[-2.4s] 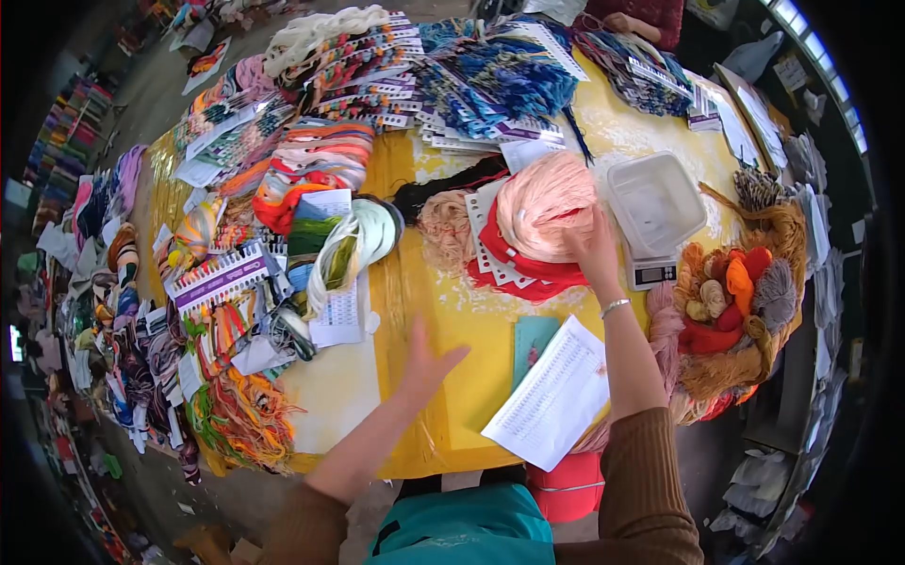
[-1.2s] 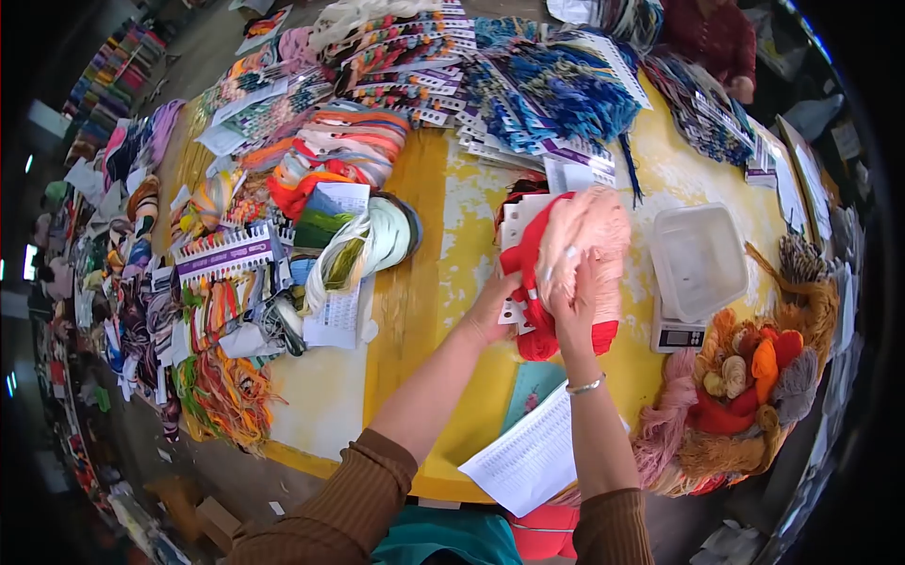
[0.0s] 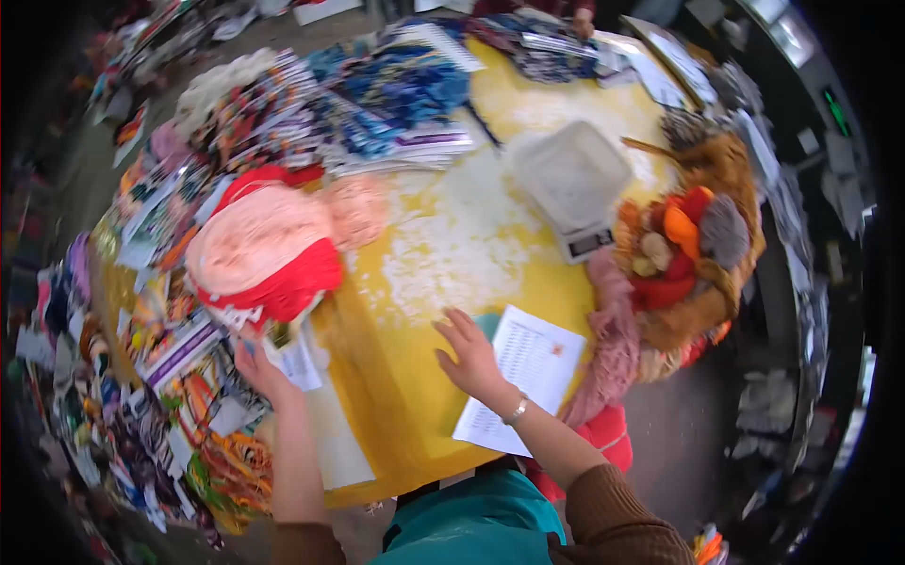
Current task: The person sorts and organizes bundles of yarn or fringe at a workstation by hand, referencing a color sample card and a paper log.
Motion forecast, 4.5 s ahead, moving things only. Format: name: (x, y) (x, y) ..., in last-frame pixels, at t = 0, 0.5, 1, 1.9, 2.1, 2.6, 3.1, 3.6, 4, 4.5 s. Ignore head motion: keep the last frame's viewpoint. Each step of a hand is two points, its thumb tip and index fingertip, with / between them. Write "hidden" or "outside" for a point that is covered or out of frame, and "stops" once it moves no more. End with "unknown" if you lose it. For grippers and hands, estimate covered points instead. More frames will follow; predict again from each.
white paper log: (520, 380) (535, 382) (531, 383) (485, 341) (470, 310) (450, 293) stops
teal sample cards: (486, 326) (482, 338) (481, 342) (425, 331) (406, 302) (416, 287) stops
dusty pink yarn skein: (611, 339) (635, 339) (617, 342) (601, 353) (601, 353) (601, 353) (606, 346) (746, 356) (748, 261) (717, 247)
red cushioned stool: (601, 441) (601, 441) (601, 441) (594, 456) (597, 458) (621, 438) stops
left hand: (262, 341)/(249, 334) (498, 385)/(463, 361) (501, 381)/(471, 375) (463, 361)/(442, 344) (445, 336)/(423, 316) (585, 376)/(568, 338) (611, 339)/(589, 325) (736, 389)/(736, 366) (666, 299)/(647, 284) (655, 285)/(640, 279)
right hand: (441, 353)/(438, 325) (621, 357)/(642, 336) (611, 336)/(620, 327) (599, 465)/(608, 454) (612, 454)/(620, 443) (727, 362)/(733, 352) (747, 317)/(744, 309) (747, 359)/(744, 341) (752, 250)/(754, 240) (702, 260)/(697, 254)

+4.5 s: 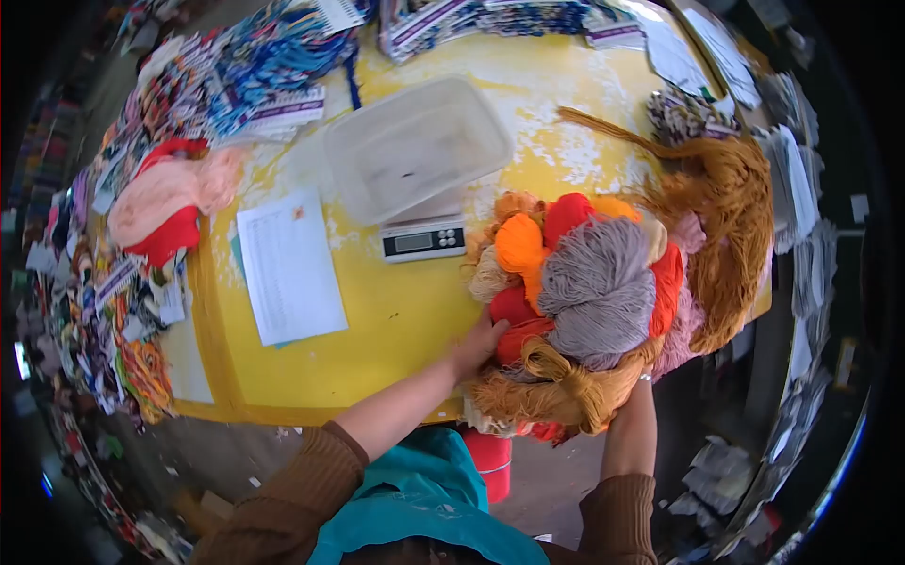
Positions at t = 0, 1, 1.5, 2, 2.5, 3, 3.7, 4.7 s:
grey, orange and tan yarn pile: (577, 311) (320, 403) (211, 352) (194, 360) (194, 350) (161, 383) (167, 388) hidden
left hand: (508, 323)/(506, 305) (269, 429)/(292, 428) (164, 345)/(180, 343) (108, 393)/(110, 376) (139, 362)/(115, 348) (133, 410)/(115, 398) (230, 530)/(235, 525) (174, 491)/(182, 494)
right hand: (632, 308)/(634, 295) (312, 405)/(324, 383) (204, 377)/(204, 371) (186, 367)/(178, 362) (204, 348)/(203, 338) (235, 411)/(242, 407) (228, 476)/(236, 472) (128, 445)/(131, 444)

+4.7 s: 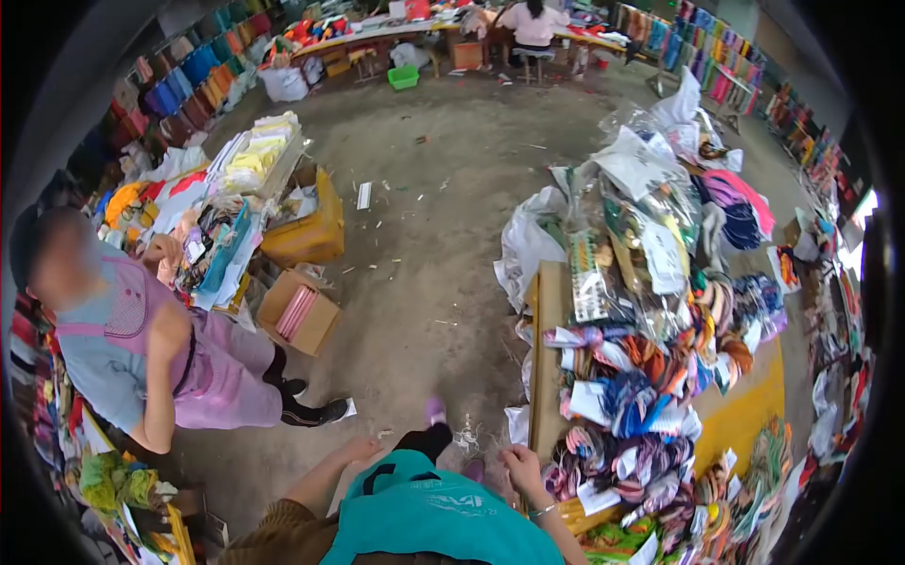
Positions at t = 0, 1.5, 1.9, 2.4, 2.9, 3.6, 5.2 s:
left hand: (382, 448)/(374, 450) (307, 40)/(334, 34) (320, 7)/outside (324, 13)/(336, 9) (307, 47)/(309, 48) (284, 133)/(289, 136) unknown
right hand: (504, 452)/(501, 453) (478, 236)/(482, 239) (453, 176)/(453, 180) (429, 117)/(429, 120) (369, 99)/(369, 100) (263, 94)/(263, 94) unknown

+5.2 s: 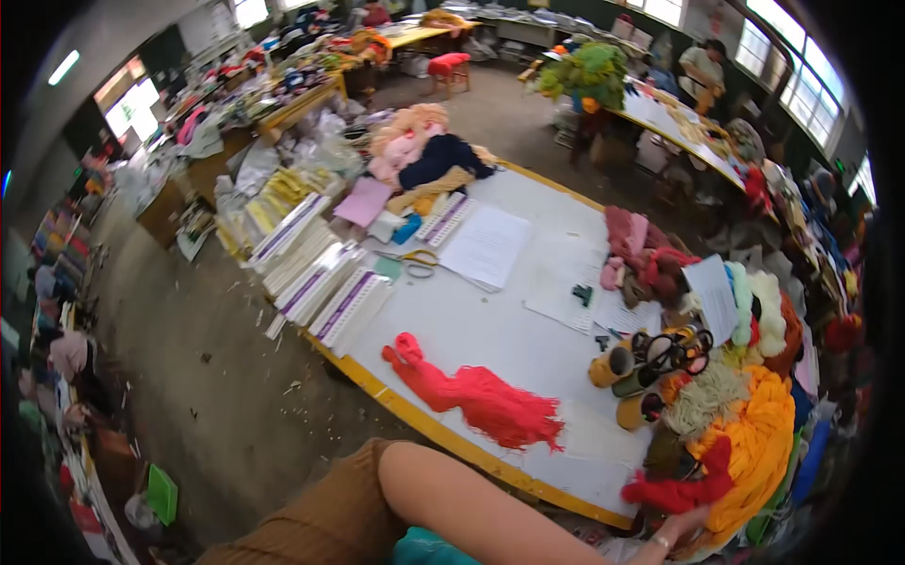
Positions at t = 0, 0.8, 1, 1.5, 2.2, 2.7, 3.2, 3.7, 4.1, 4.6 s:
red yarn skein: hidden (208, 405) (161, 370) (132, 311) (179, 209) (233, 142) (312, 90) (359, 63) (375, 46) (389, 33)

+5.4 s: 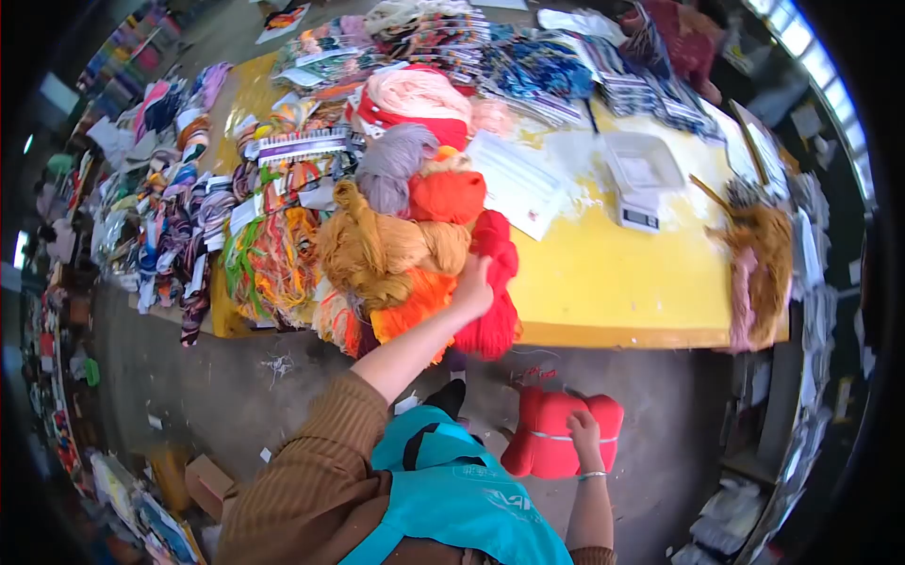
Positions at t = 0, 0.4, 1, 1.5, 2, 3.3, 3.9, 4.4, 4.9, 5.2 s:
white paper log: (519, 185) (519, 185) (519, 185) (506, 185) (639, 261) (679, 265) stops
teal sample cards: hidden hidden hidden (462, 146) (493, 167) (604, 285) (607, 270) stops
left hand: (485, 282)/(490, 258) (434, 305)/(443, 299) (303, 223)/(299, 213) (495, 265)/(499, 252) (503, 184)/(486, 160) (594, 281)/(592, 282) (595, 278)/(591, 267) (581, 328)/(586, 312) (586, 327)/(591, 310) (588, 326)/(594, 306)
right hand: (572, 418)/(572, 412) (554, 333)/(552, 327) (548, 220)/(556, 218) (548, 183)/(554, 173) (670, 281)/(668, 275) (612, 302)/(608, 301) (672, 320)/(670, 328) (602, 406)/(602, 400) (615, 386)/(615, 390) (632, 359)/(628, 364)

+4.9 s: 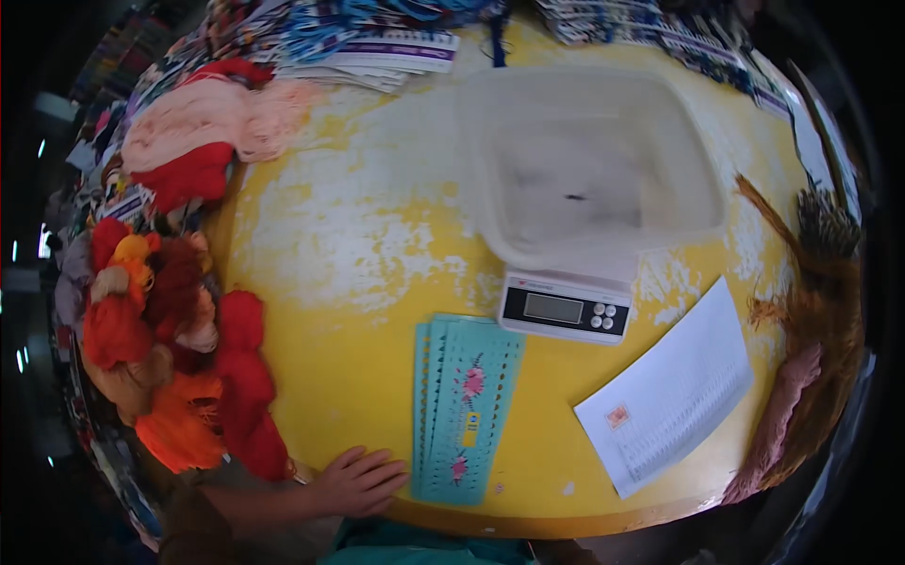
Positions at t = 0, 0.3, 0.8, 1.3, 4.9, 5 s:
left hand: (388, 497)/(403, 476) (390, 498)/(402, 476) outside unknown
right hand: (533, 501)/(534, 504) (566, 477)/(560, 480) outside unknown

